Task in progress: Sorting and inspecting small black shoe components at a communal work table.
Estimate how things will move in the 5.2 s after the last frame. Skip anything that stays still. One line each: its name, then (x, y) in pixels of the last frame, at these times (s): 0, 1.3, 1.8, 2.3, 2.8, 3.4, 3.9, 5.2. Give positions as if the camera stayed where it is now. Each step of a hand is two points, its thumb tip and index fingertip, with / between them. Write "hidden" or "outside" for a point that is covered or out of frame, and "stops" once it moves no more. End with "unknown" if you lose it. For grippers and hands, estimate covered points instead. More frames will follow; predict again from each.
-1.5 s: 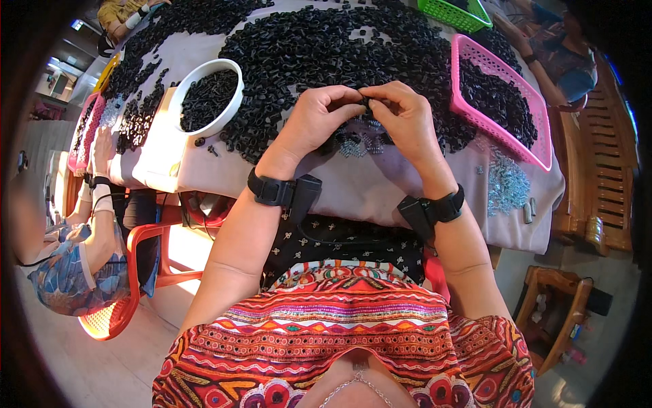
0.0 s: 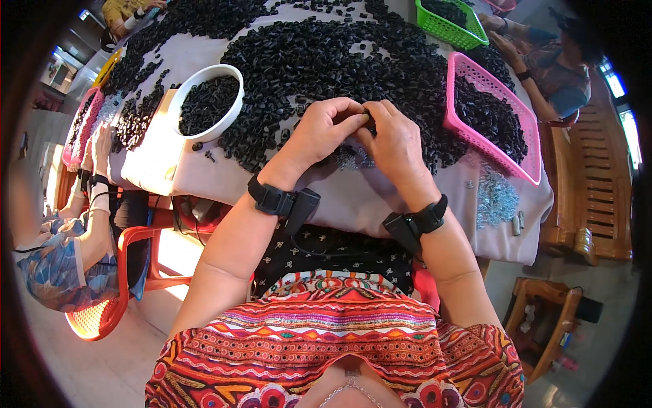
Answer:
small black plastic cord lock: hidden hidden hidden hidden hidden hidden (356, 113) (326, 86)
left hand: (362, 118)/(367, 116) (348, 132)/(350, 121) (341, 129)/(342, 123) (343, 121)/(343, 113) (343, 118)/(342, 107) (346, 124)/(343, 113) (351, 120)/(356, 104) (329, 89)/(325, 84)
right hand: (357, 130)/(365, 110) (464, 95)/(481, 87) (366, 129)/(369, 123) (351, 133)/(355, 124) (366, 121)/(364, 111) (367, 121)/(366, 113) (365, 118)/(366, 109) (349, 136)/(348, 131)

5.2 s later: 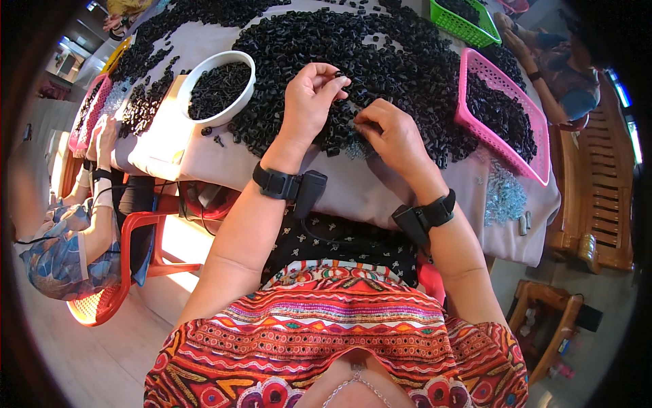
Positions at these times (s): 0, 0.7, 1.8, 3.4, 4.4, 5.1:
small black plastic cord lock: (340, 75) (342, 78) (371, 102) (379, 111) (369, 104) (374, 107)
left hand: (344, 78)/(339, 73) (346, 82)/(344, 77) (368, 110)/(371, 100) (376, 109)/(378, 108) (372, 106)/(374, 110) (372, 104)/(378, 104)
right hand: (362, 126)/(362, 121) (362, 122)/(363, 119) (378, 101)/(374, 92) (368, 118)/(382, 110) (365, 114)/(376, 105) (366, 117)/(372, 90)

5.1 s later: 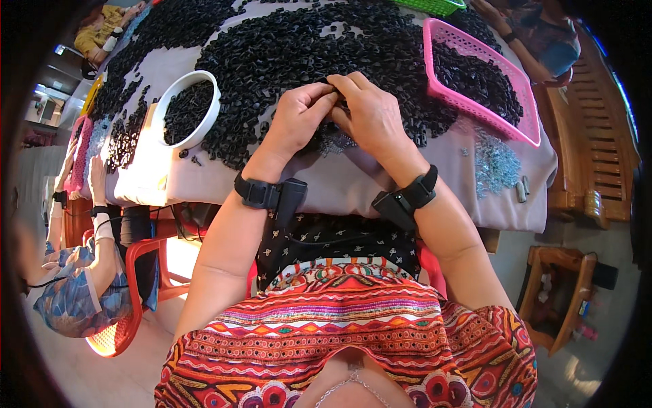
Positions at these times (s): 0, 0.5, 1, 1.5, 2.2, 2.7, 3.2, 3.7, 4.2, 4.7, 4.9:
small black plastic cord lock: (339, 98) (338, 96) (341, 96) (344, 97) (369, 66) hidden hidden hidden hidden hidden hidden
left hand: (335, 95)/(343, 93) (337, 95)/(343, 103) (335, 94)/(343, 101) (337, 94)/(342, 105) (316, 80)/(329, 87) (320, 97)/(321, 91) (315, 105)/(317, 96) (320, 107)/(318, 98) (320, 97)/(316, 91) (320, 99)/(322, 90) (324, 107)/(330, 93)
right hand: (332, 109)/(333, 80) (335, 106)/(337, 88) (334, 107)/(340, 89) (332, 108)/(347, 95) (361, 75)/(376, 62) (420, 57)/(431, 41) (360, 100)/(360, 95) (351, 118)/(350, 111) (354, 112)/(350, 103) (353, 118)/(346, 111) (357, 106)/(347, 97)

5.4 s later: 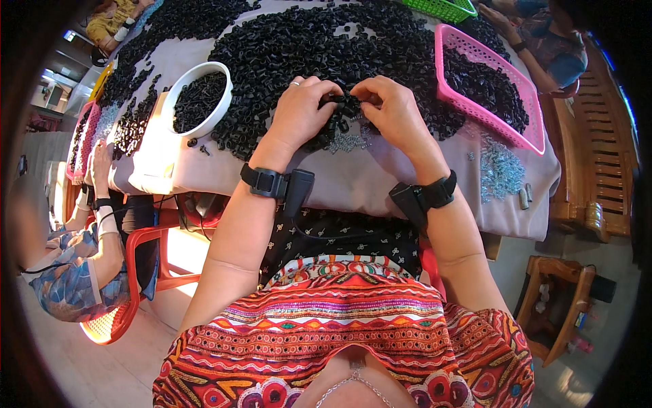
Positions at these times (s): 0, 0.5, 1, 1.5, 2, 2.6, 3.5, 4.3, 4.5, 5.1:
small black plastic cord lock: hidden hidden (351, 90) (346, 87) (346, 94) (345, 89) (328, 79) (344, 93) (347, 92) (351, 91)
left hand: (332, 105)/(338, 92) (333, 103)/(333, 95) (344, 94)/(350, 89) (341, 90)/(341, 81) (349, 101)/(351, 91) (346, 97)/(350, 89) (331, 82)/(330, 76) (345, 100)/(348, 90) (344, 101)/(346, 91) (352, 101)/(355, 93)
right hand: (366, 105)/(356, 91) (363, 99)/(357, 85) (357, 90)/(354, 78) (356, 94)/(351, 79) (356, 93)/(351, 79) (354, 90)/(348, 79) (362, 107)/(353, 97) (357, 96)/(349, 84) (358, 94)/(350, 75) (360, 93)/(352, 79)

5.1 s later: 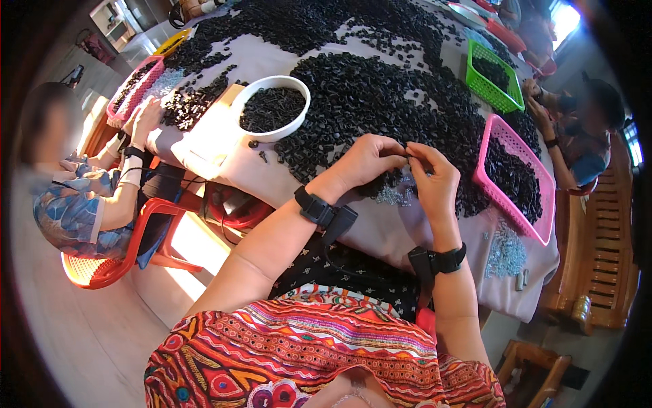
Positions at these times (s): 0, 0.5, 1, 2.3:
left hand: (405, 163)/(408, 156) (398, 152)/(400, 150) (405, 161)/(406, 160) (412, 148)/(401, 158)
right hand: (414, 159)/(411, 144) (397, 164)/(408, 143) (400, 169)/(412, 164) (404, 157)/(416, 158)

